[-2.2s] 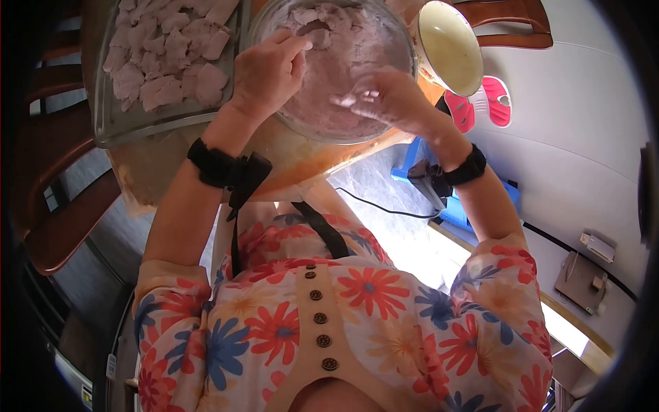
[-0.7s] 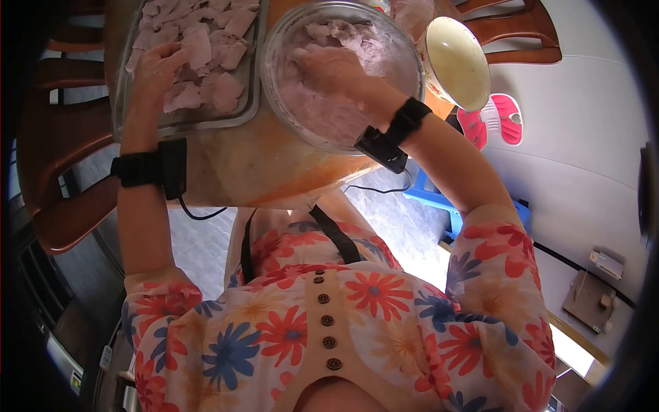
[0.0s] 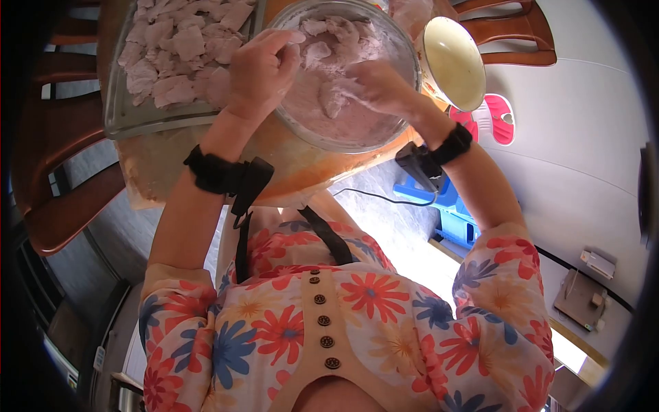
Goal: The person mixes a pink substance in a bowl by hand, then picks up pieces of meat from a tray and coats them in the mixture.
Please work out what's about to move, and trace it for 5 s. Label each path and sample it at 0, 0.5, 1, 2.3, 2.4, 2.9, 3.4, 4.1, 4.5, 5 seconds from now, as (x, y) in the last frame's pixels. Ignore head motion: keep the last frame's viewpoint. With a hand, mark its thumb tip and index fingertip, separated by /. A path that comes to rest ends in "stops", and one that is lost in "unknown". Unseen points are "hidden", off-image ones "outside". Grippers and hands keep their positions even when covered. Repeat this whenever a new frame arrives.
flat starch-coated meat slice: (332, 98) (329, 100) (326, 103) hidden hidden (328, 103) (340, 105) (333, 107) (329, 109) (355, 90)
left hand: (294, 46)/(301, 37) (306, 51)/(314, 45) (306, 54)/(312, 47) (305, 53)/(312, 48) (306, 54)/(313, 47) (306, 56)/(311, 49) (306, 54)/(312, 45) (306, 54)/(309, 48) (305, 52)/(313, 46) (306, 56)/(309, 50)
right hand: (333, 86)/(344, 86) (318, 97)/(321, 98) (322, 109)/(332, 99) (328, 116)/(330, 116) (327, 112)/(330, 114) (323, 107)/(322, 95) (339, 111)/(336, 101) (361, 98)/(364, 90) (327, 106)/(329, 104) (343, 93)/(352, 86)

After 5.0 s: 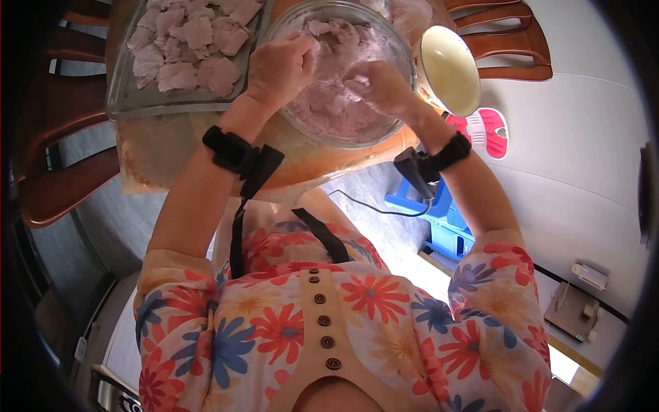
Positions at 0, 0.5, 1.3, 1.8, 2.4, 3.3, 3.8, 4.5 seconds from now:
flat starch-coated meat slice: (353, 90) (339, 86) (203, 37) (200, 36) stops
small starch-coated meat slice: hidden hidden hidden (341, 81) (345, 90) (346, 91) (340, 98) (340, 78)
left hand: (309, 53)/(312, 48) (318, 59)/(322, 50) (196, 41)/(193, 35) (209, 23)/(209, 16) (314, 51)/(319, 47) (313, 54)/(315, 49) (311, 54)/(313, 49) (317, 61)/(319, 54)
right hand: (342, 91)/(351, 86) (344, 85)/(342, 76) (355, 91)/(353, 79) (343, 92)/(348, 83) (335, 87)/(340, 86) (342, 94)/(348, 81) (336, 95)/(340, 96) (346, 93)/(349, 83)

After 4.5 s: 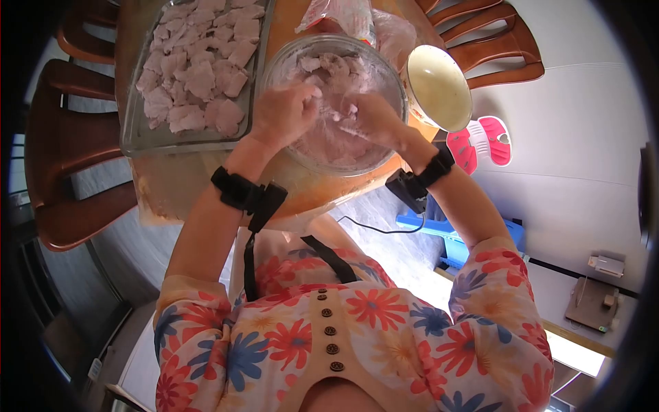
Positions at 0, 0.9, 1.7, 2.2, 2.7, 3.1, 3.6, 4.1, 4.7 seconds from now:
small starch-coated meat slice: (332, 111) (179, 68) (173, 64) stops
flat starch-coated meat slice: hidden hidden hidden (338, 123) (343, 127) (344, 107) (346, 120) (347, 115) (349, 109)
left hand: (310, 98)/(310, 91) (186, 65)/(182, 59) (304, 93)/(311, 87) (303, 93)/(309, 88) (305, 93)/(310, 88) (300, 95)/(308, 89) (301, 93)/(305, 87) stops
right hand: (340, 124)/(342, 113) (328, 111)/(330, 93) (357, 109)/(362, 100) (352, 114)/(360, 105) (340, 123)/(340, 120) (336, 111)/(340, 97) (345, 130)/(349, 118) (326, 151)/(325, 135) (341, 108)/(341, 96)

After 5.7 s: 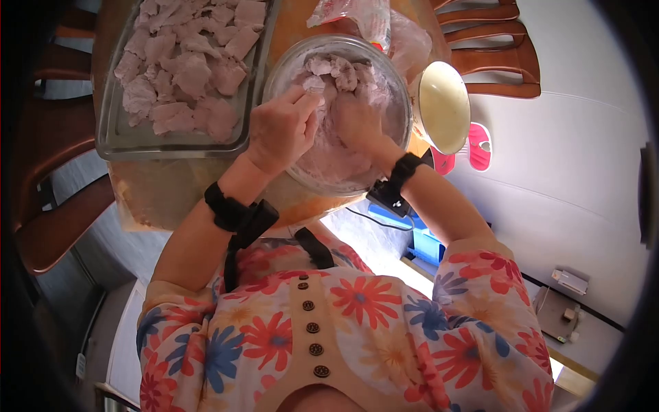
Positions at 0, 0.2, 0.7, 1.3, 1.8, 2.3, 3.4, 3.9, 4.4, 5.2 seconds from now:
flat starch-coated meat slice: hidden hidden hidden (352, 140) hidden hidden (327, 140) (347, 134) (370, 137) (337, 124)
left hand: (311, 112)/(316, 103) (310, 111)/(317, 104) (312, 111)/(319, 104) (311, 109)/(316, 104) (311, 113)/(318, 105) (309, 109)/(316, 103) (311, 110)/(317, 105) (311, 108)/(317, 102) (311, 111)/(318, 102) (309, 105)/(300, 92)
right hand: (335, 116)/(335, 103) (341, 111)/(341, 112) (332, 124)/(333, 121) (361, 126)/(357, 122) (328, 131)/(330, 133) (308, 156)/(311, 142) (327, 119)/(327, 113) (347, 133)/(350, 116) (362, 122)/(358, 111) (337, 135)/(336, 118)

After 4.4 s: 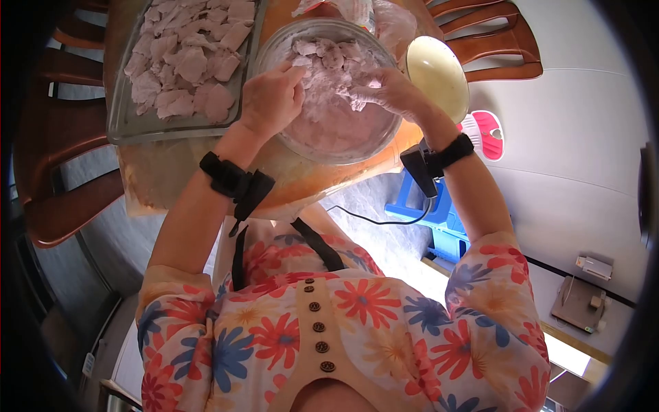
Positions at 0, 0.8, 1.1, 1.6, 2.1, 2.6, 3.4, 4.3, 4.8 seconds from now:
flat starch-coated meat slice: (352, 96) (312, 79) (208, 59) (193, 60) (193, 60) (193, 60) (193, 60) hidden hidden
flat starch-coated meat slice: hidden hidden (323, 112) (337, 109) (335, 112) (334, 116) (324, 94) (247, 72) (209, 65)
crumpled starch-coated meat piece: hidden hidden hidden hidden hidden hidden hidden (325, 101) (345, 102)
left hand: (298, 84)/(304, 76) (294, 76)/(287, 69) (197, 58)/(194, 56) (294, 69)/(303, 61) (297, 76)/(305, 70) (299, 77)/(302, 71) (305, 91)/(299, 83) (255, 57)/(257, 49) (286, 65)/(290, 57)
right hand: (350, 94)/(347, 86) (330, 112)/(328, 96) (312, 116)/(308, 107) (330, 101)/(335, 105) (316, 108)/(315, 110) (330, 118)/(337, 110) (334, 92)/(331, 85) (323, 99)/(321, 79) (348, 91)/(344, 87)

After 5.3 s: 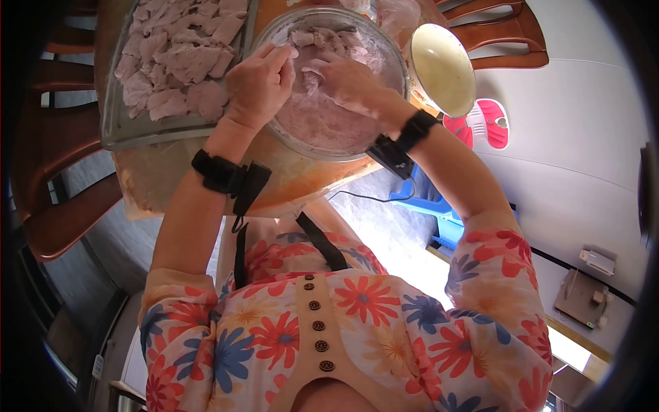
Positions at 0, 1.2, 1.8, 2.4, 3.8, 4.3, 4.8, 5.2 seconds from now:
crumpled starch-coated meat piece: (312, 79) (335, 115) hidden hidden hidden hidden hidden hidden
right hand: (314, 79)/(311, 67) (319, 111)/(319, 108) (323, 77)/(322, 77) (316, 63)/(317, 58) (295, 107)/(301, 108) (318, 117)/(331, 113) (295, 91)/(296, 89) (280, 91)/(282, 89)

